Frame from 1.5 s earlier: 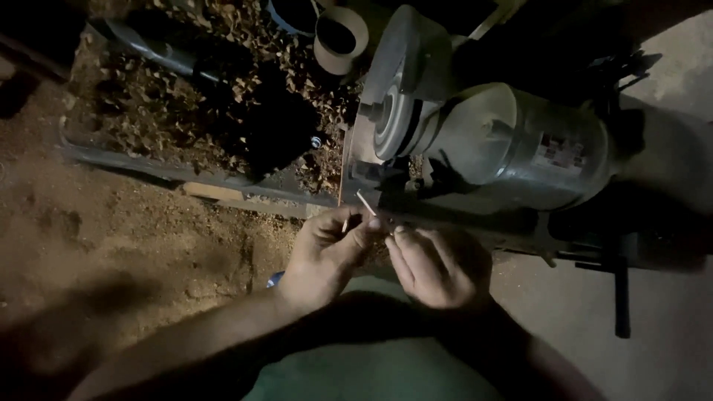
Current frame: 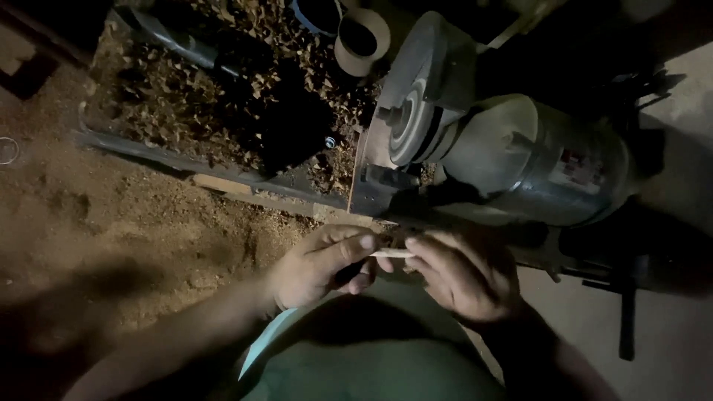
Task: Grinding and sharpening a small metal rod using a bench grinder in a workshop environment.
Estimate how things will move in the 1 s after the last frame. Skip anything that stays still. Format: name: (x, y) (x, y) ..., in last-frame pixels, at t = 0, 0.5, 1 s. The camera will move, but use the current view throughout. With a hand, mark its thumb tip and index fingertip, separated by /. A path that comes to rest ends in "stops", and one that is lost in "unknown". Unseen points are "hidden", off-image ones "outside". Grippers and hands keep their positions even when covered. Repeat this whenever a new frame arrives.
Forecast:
small pale thin rod: (393, 253) (395, 228) (398, 168)
left hand: (375, 239)/(373, 280) (373, 204)/(376, 248) (387, 214)/(397, 181)
right hand: (418, 263)/(412, 241) (410, 248)/(409, 247) (411, 191)/(411, 196)

